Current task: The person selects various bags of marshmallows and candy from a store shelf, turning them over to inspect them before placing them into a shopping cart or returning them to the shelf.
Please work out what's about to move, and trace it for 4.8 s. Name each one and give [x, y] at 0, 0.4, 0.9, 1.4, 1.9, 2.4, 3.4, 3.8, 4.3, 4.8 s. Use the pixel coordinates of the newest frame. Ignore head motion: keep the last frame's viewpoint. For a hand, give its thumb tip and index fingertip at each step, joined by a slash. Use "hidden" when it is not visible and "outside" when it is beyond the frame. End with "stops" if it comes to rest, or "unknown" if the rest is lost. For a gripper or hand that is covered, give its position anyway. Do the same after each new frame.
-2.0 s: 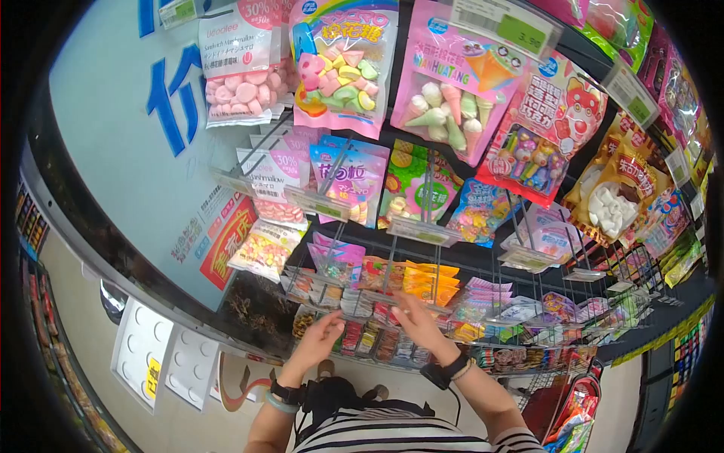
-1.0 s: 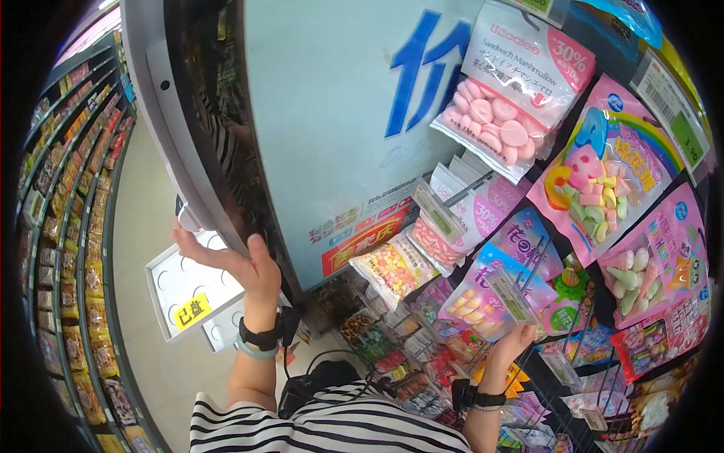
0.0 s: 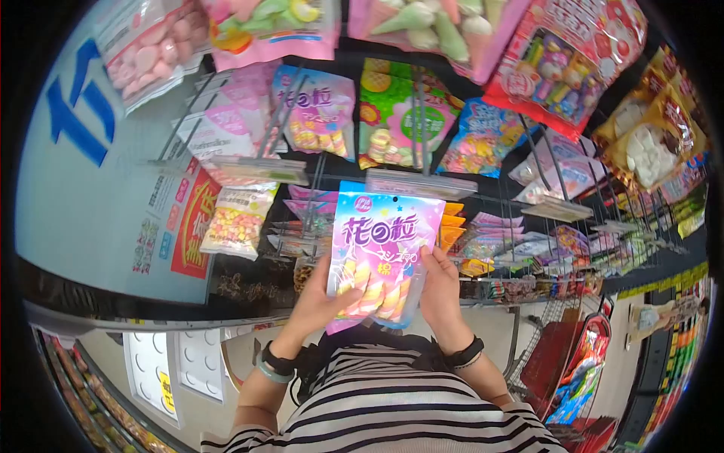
blue and pink marshmallow bag: [382, 256] [424, 286] [442, 289] [445, 290] [454, 290] [457, 286] [444, 238] [455, 260] [461, 273] [473, 281]
blue and pink marshmallow bag: [316, 111] [316, 111] [316, 111] [316, 111] [316, 111] [316, 111] [316, 111] [316, 111] [316, 111] [296, 117]
left hand: [352, 286]/[343, 248] [398, 307]/[407, 296] [411, 302]/[418, 294] [413, 304]/[421, 294] [421, 303]/[426, 290] [423, 298]/[428, 284] [422, 282]/[421, 264] [362, 204]/[353, 181] [307, 133]/[298, 150] [317, 140]/[297, 116]
right hand: [427, 251]/[417, 241] [437, 282]/[421, 269] [448, 301]/[472, 276] [448, 311]/[477, 285] [459, 311]/[487, 284] [464, 308]/[491, 280] [446, 302]/[489, 261] [456, 284]/[454, 269] [461, 298]/[461, 284] [474, 306]/[471, 293]

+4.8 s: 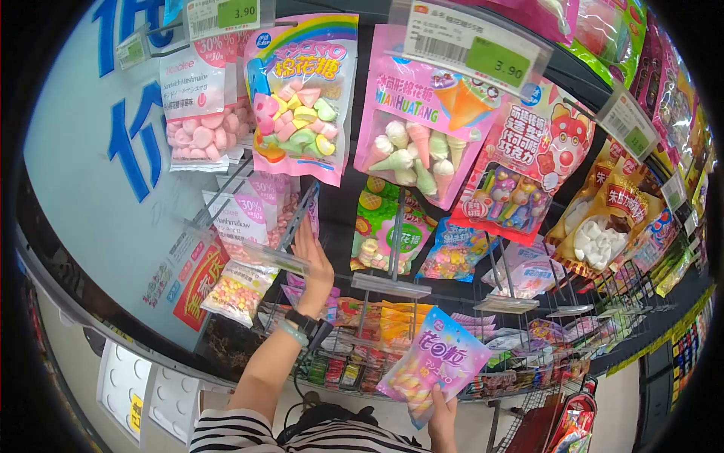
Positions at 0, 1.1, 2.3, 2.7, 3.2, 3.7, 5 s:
blue and pink marshmallow bag: [436, 365] [451, 371] [461, 388] [459, 381] hidden hidden [348, 316]
blue and pink marshmallow bag: [305, 219] [356, 367] [407, 388] [398, 381] [458, 389] [434, 380] [286, 273]
left hand: [319, 241]/[307, 219] [316, 364]/[327, 355] [364, 384]/[377, 373] [355, 380]/[366, 368] [450, 416]/[453, 389] [414, 405]/[391, 370] [275, 296]/[262, 276]
right hand: [437, 386]/[436, 376] [456, 390]/[446, 384] [459, 403]/[448, 395] [469, 398]/[457, 392] [454, 400]/[449, 388] [439, 397]/[435, 387] [358, 327]/[354, 325]

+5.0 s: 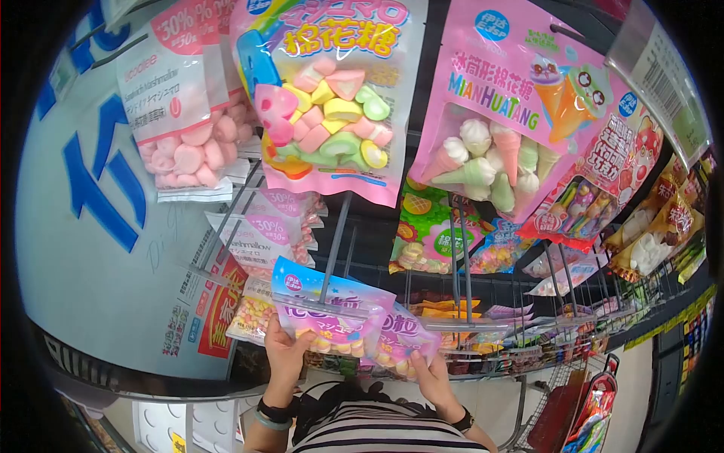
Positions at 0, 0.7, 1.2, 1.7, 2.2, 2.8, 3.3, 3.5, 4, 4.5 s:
blue and pink marshmallow bag: [400, 340] [415, 318] [438, 328] [451, 337] [440, 371] [475, 374] [436, 386] [398, 375] [338, 323] [337, 304]
blue and pink marshmallow bag: [329, 310] [341, 278] [337, 220] [352, 229] stops
left hand: [316, 332]/[296, 310] [324, 303]/[311, 285] [343, 242]/[334, 231] [426, 372]/[421, 327] [427, 376]/[442, 368] [470, 392]/[472, 376] [448, 377]/[423, 341] [402, 361]/[380, 337] [315, 301]/[309, 296] [327, 288]/[303, 250]
right hand: [413, 353]/[407, 348] [426, 346]/[418, 343] [454, 350]/[442, 345] [461, 360]/[452, 350] [488, 394]/[502, 376] [494, 415]/[522, 374] [464, 382]/[450, 377] [423, 374]/[413, 369] [354, 316]/[345, 312] [354, 296]/[346, 292]

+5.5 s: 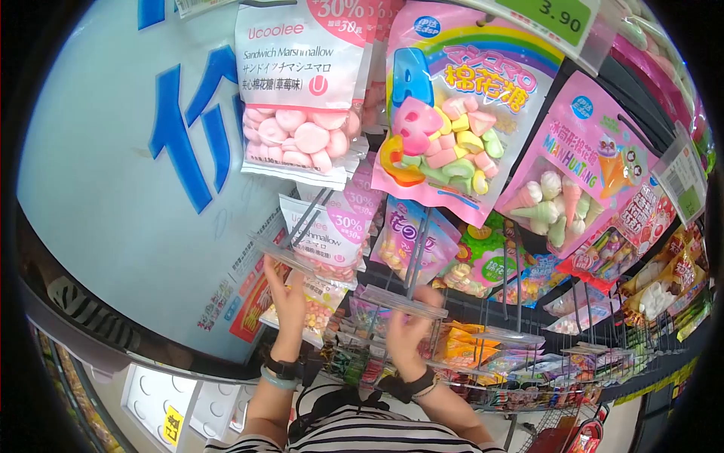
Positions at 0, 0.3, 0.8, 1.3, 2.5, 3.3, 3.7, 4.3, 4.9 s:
white and pink Ucoolee marshmallow bag: [325, 241] [322, 242] [298, 311] [350, 380] [505, 449] outside outside outside hidden
red-trimmed shopping cart with basket of snacks: [571, 437] [571, 437] [571, 437] [571, 437] [571, 437] [571, 437] outside outside outside
left hand: [299, 270]/[271, 251] [300, 254]/[292, 236] [282, 309]/[275, 296] [368, 415]/[334, 372] [513, 440]/[511, 435] outside [590, 450]/outside outside outside
right hand: [396, 302]/[419, 285] [338, 288]/[360, 252] [318, 339]/[321, 307] [367, 404]/[370, 372] outside outside outside outside outside

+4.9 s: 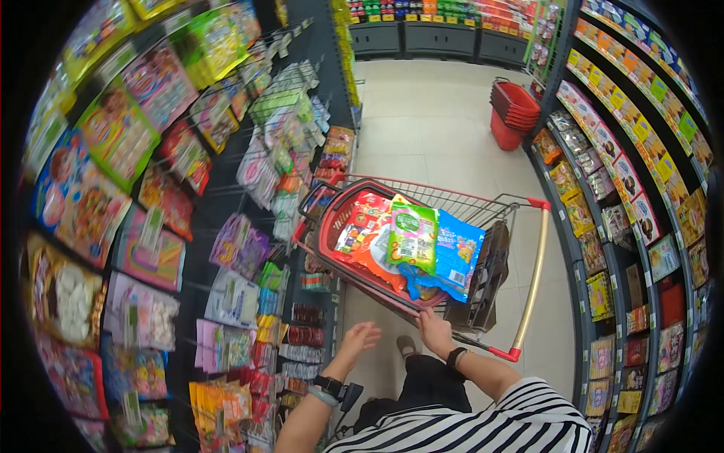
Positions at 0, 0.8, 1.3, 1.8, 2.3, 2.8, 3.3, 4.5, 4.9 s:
red-trimmed shopping cart with basket of snacks: [402, 251] [408, 325] [371, 337] [395, 332] stops
left hand: [368, 325]/[373, 324] [324, 406]/[333, 402] outside unknown
right hand: [418, 321]/[423, 315] [428, 402]/[430, 395] [371, 425]/[363, 416] outside outside outside outside outside [316, 419]/[309, 405]

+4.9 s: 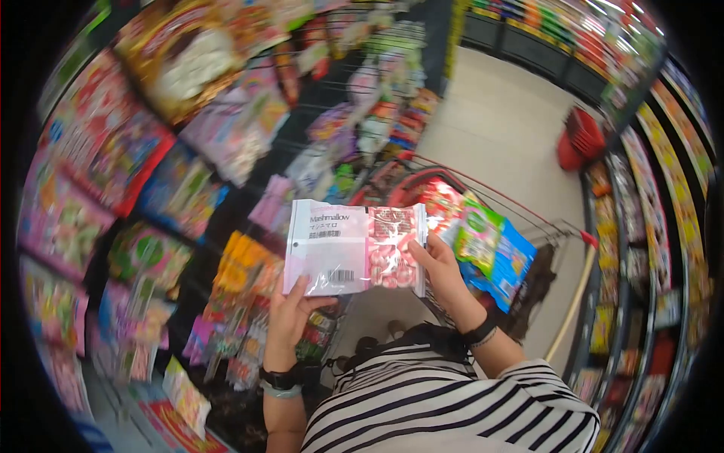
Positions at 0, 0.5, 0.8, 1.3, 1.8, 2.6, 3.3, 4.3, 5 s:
white and pink Ucoolee marshmallow bag: [356, 249] [494, 238] [512, 243] [512, 243] [512, 243] [512, 243] [512, 243] [512, 243] hidden
white and pink Ucoolee marshmallow bag: [116, 358] [116, 358] [116, 358] [116, 358] [121, 371] [181, 406] [241, 341] [461, 258] [477, 289]
left hand: [303, 278]/[309, 260] [406, 247]/[408, 239] [271, 260]/[279, 252] [145, 402]/[141, 397] [116, 385]/[118, 378] [186, 415]/[186, 406] [260, 344]/[255, 322] [411, 243]/[430, 244] [249, 283]/[263, 272]
right hand: [412, 245]/[406, 234] [492, 266]/[507, 256] [365, 270]/[362, 257] [177, 382]/[168, 371] [136, 365]/[126, 344] [188, 385]/[188, 377] [305, 304]/[294, 292] [506, 263]/[499, 268] [327, 266]/[320, 255]

